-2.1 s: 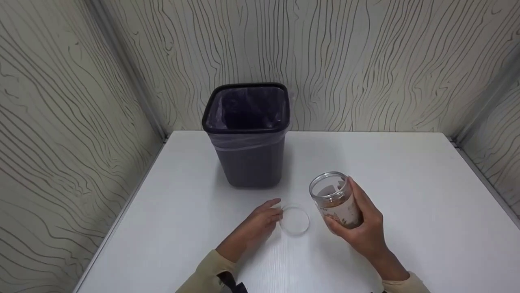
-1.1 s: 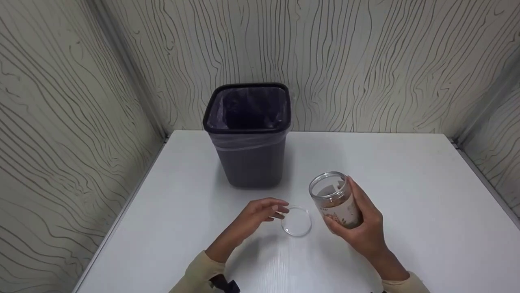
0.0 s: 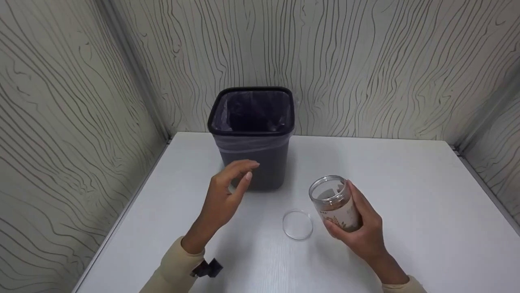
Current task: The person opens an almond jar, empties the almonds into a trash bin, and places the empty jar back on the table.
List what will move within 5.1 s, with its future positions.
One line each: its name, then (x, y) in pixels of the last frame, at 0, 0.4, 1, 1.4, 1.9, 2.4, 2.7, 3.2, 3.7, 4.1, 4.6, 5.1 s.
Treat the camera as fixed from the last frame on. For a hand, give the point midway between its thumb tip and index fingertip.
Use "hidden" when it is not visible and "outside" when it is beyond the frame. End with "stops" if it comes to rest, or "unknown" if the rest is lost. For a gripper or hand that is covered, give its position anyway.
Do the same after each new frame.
left hand: (262, 177) (249, 165) (231, 149) (224, 139) (223, 129) (223, 122) stops

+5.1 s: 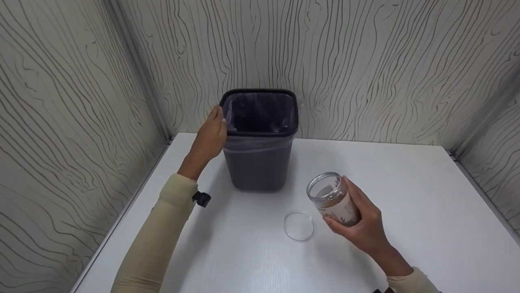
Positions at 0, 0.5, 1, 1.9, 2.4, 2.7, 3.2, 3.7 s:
clear almond jar with white label: (335, 201) (332, 192) (333, 182) (331, 161) (330, 152) (328, 146) (328, 140) (326, 134)
right hand: (341, 206) (339, 199) (339, 188) (337, 167) (336, 158) (334, 153) (334, 147) (331, 142)

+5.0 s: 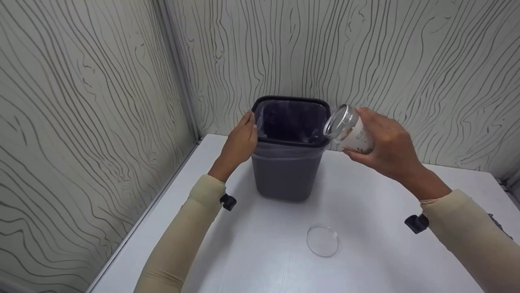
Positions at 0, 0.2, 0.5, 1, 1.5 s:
clear almond jar with white label: (352, 132) (352, 130) (351, 128) (348, 124) (347, 121)
right hand: (357, 138) (357, 135) (356, 134) (352, 131) (350, 127)

